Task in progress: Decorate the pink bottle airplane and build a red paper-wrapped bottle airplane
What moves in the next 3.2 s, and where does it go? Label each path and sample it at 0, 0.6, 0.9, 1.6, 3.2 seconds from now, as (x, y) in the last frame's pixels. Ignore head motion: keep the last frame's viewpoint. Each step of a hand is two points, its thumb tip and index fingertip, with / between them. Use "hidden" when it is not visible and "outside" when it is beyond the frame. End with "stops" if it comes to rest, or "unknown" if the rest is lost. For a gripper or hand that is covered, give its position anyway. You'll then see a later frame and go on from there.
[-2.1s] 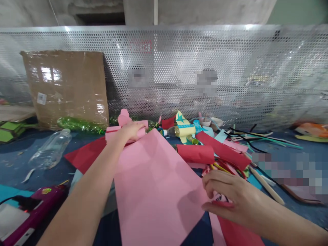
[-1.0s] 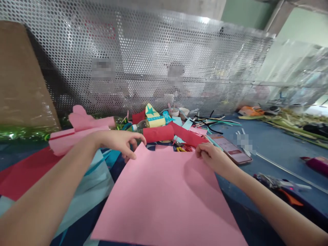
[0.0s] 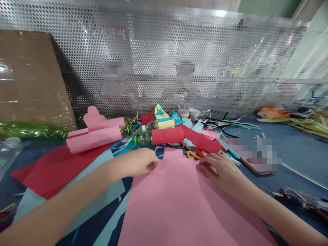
large pink paper sheet: (184, 208) (180, 207) (180, 208) (182, 212) (179, 213)
left hand: (148, 170)/(152, 172) (146, 169)/(148, 175) (147, 172)/(147, 180) (147, 165)/(149, 169) (151, 180)/(159, 168)
right hand: (201, 164)/(200, 168) (200, 167)/(199, 169) (201, 168)/(199, 170) (200, 167)/(200, 170) (215, 154)/(206, 156)

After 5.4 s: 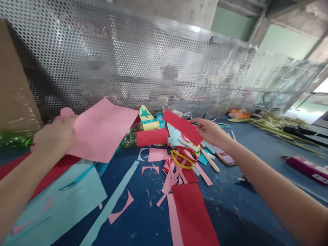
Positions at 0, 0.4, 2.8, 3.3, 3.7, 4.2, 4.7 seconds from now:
red paper strip: (183, 127) (173, 185) (178, 212) (175, 214) (173, 215) stops
white marker with green end: hidden hidden (179, 169) (186, 181) (187, 173) (180, 184) (179, 186)
left hand: (79, 128)/(82, 119) (117, 127)/(119, 127) (180, 232)/(194, 227) unknown
right hand: (199, 128)/(188, 123) (188, 187)/(178, 183) (183, 155)/(178, 164) (170, 178)/(171, 177) (172, 168)/(175, 171) (167, 182)/(174, 186) (164, 187)/(172, 191)

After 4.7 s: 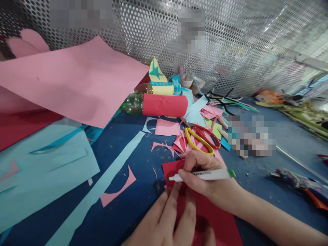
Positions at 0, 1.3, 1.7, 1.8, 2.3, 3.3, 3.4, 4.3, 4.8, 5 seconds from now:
red paper strip: (186, 207) hidden hidden (186, 207) (187, 210) hidden hidden (209, 193) (194, 208) (183, 210)
white marker with green end: (203, 176) (222, 170) (227, 173) (233, 164) (238, 151) (255, 138) (257, 141) (248, 143) (215, 170) (231, 167)
right hand: (177, 171)/(190, 180) (199, 163)/(213, 171) (200, 168)/(216, 175) (203, 159)/(218, 168) (211, 139)/(225, 151) (243, 115)/(227, 129) (253, 113)/(219, 130) (212, 140)/(210, 130) (189, 165)/(183, 153) (202, 155)/(189, 150)

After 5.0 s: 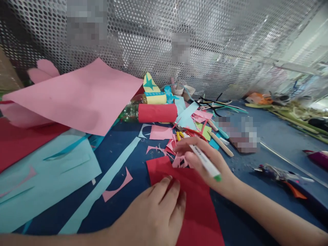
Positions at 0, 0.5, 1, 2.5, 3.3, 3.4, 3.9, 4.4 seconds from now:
red paper strip: (172, 202) (174, 204) (175, 201) (175, 201) (173, 200) (168, 196) (161, 188) (147, 190)
white marker with green end: (204, 161) (179, 170) (180, 171) (191, 166) (214, 138) (210, 132) (222, 129) (222, 129)
left hand: (187, 226)/(186, 197) (175, 218)/(182, 206) (175, 224)/(177, 203) (174, 226)/(177, 205) (172, 221)/(177, 205) (177, 218)/(177, 202) (161, 186)/(143, 164) (148, 180)/(150, 167)
right hand: (183, 154)/(174, 150) (167, 161)/(175, 166) (166, 165)/(177, 171) (177, 158)/(189, 165) (205, 127)/(202, 132) (197, 132)/(201, 126) (213, 141)/(209, 141) (188, 141)/(191, 139)

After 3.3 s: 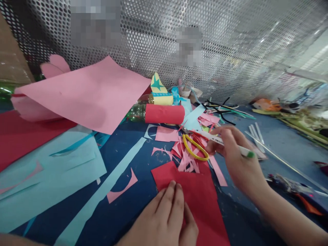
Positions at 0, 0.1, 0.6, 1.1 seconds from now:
red paper strip: (179, 205) (174, 201) (167, 191) (153, 192)
white marker with green end: (225, 143) (220, 137) (233, 134) (233, 134)
left hand: (179, 228)/(184, 211) (185, 225)/(184, 208) (167, 190)/(148, 165) (154, 182)/(156, 168)
right hand: (216, 131)/(212, 136) (207, 136)/(210, 130) (221, 146)/(217, 145) (195, 144)/(198, 143)

